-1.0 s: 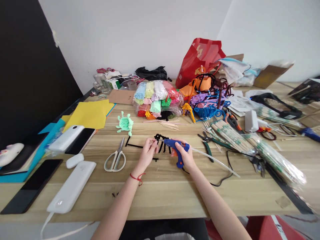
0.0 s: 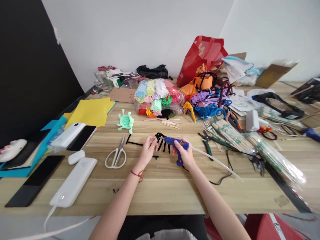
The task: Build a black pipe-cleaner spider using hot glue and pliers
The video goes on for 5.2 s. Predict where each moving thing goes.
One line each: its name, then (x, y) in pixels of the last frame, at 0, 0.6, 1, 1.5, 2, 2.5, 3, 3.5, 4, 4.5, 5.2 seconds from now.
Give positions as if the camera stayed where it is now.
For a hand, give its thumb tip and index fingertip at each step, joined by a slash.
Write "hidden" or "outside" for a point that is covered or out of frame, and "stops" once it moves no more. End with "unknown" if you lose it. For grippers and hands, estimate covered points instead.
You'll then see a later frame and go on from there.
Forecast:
blue hot glue gun: (177, 145) (177, 145) (177, 145) (176, 144) (176, 145) (175, 145) (174, 146) (175, 145) (183, 137) (189, 139) (189, 139)
left hand: (157, 139)/(156, 141) (157, 140)/(157, 141) (158, 140)/(157, 142) (158, 140)/(157, 142) (157, 140)/(156, 142) (157, 140)/(156, 142) (157, 140)/(156, 142) (156, 140)/(156, 142) (156, 140)/(156, 142) (159, 144)/(161, 145) (145, 140)/(145, 137)
right hand: (175, 141)/(174, 141) (175, 141)/(174, 142) (175, 142)/(174, 142) (174, 142)/(174, 142) (174, 142)/(173, 142) (172, 143)/(172, 142) (170, 146)/(170, 141) (171, 146)/(172, 140) (188, 144)/(183, 132) (174, 143)/(170, 139) (175, 141)/(174, 138)

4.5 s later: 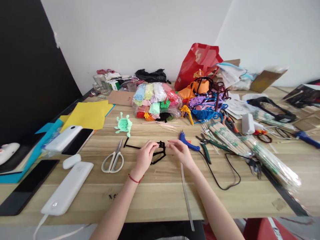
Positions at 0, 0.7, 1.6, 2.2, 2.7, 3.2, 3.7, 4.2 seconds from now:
black pipe-cleaner spider: (161, 148) (165, 143) (162, 145) (163, 150) stops
left hand: (157, 147)/(159, 148) (143, 143)/(143, 141) (161, 149)/(158, 144) (162, 150)/(151, 147) (163, 150)/(151, 147) (163, 150)/(152, 144) (165, 152)/(161, 147) (165, 152)/(162, 148)

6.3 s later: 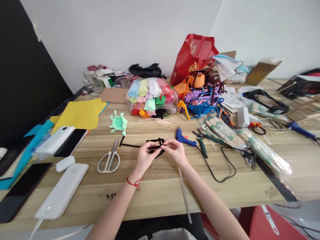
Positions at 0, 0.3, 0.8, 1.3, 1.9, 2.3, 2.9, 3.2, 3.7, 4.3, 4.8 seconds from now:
black pipe-cleaner spider: (158, 145) (158, 144) (158, 144) (160, 142) (160, 142) (160, 141) (160, 142) (160, 142) (161, 142) (161, 149) (162, 153)
right hand: (162, 148)/(164, 145) (164, 144)/(163, 143) (162, 149)/(161, 140) (165, 145)/(164, 137) (165, 145)/(164, 137) (165, 146)/(165, 137) (165, 147)/(164, 137) (165, 146)/(165, 139) (164, 145)/(168, 142) (164, 147)/(164, 143) (162, 148)/(162, 145)

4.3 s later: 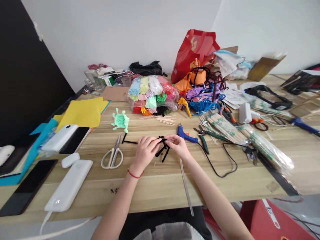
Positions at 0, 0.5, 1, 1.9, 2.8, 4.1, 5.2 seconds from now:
black pipe-cleaner spider: (162, 145) (163, 149) (159, 145) (159, 145) (152, 139) (147, 137) (146, 136)
left hand: (158, 146)/(162, 141) (158, 147)/(161, 143) (155, 144)/(158, 138) (155, 144)/(158, 139) (149, 137)/(149, 134) (145, 135)/(144, 133) (144, 135)/(143, 133)
right hand: (166, 143)/(166, 139) (164, 145)/(163, 141) (162, 146)/(161, 142) (162, 146)/(161, 143) (185, 137)/(188, 131) (208, 161)/(211, 155) (206, 160)/(208, 154)

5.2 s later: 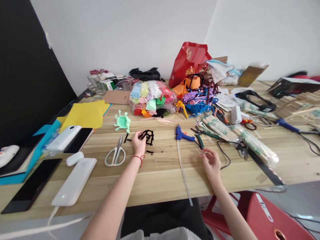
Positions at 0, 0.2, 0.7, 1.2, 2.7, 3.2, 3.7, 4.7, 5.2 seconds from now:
right hand: (203, 155)/(204, 151) (203, 155)/(204, 151) (202, 155)/(203, 151) (203, 155)/(204, 151) (203, 155)/(203, 151) (203, 155)/(203, 151) (203, 155)/(203, 151) (202, 155)/(202, 151) (188, 151)/(187, 145)

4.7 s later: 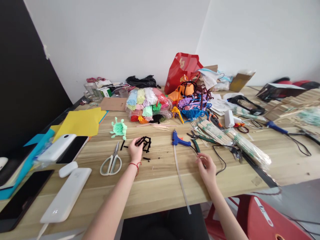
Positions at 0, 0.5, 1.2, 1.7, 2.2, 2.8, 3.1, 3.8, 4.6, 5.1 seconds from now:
black pipe-cleaner spider: (145, 143) (145, 143) (153, 143) (154, 139) (153, 139) (154, 139) (152, 140) (152, 140) (152, 139) (155, 139)
left hand: (143, 141)/(142, 138) (143, 141)/(141, 138) (152, 144)/(151, 137) (156, 145)/(155, 141) (154, 141)/(155, 141) (152, 140)/(154, 139) (152, 141)/(152, 140) (151, 141)/(151, 140) (152, 141)/(151, 140) (152, 140)/(154, 139)
right hand: (198, 160)/(198, 155) (184, 156)/(183, 151) (158, 143)/(157, 140) (159, 141)/(159, 140) (157, 143)/(157, 141) (161, 143)/(159, 140) (159, 144)/(155, 142) (157, 145)/(154, 143) (158, 142)/(158, 140) (160, 142)/(162, 138)

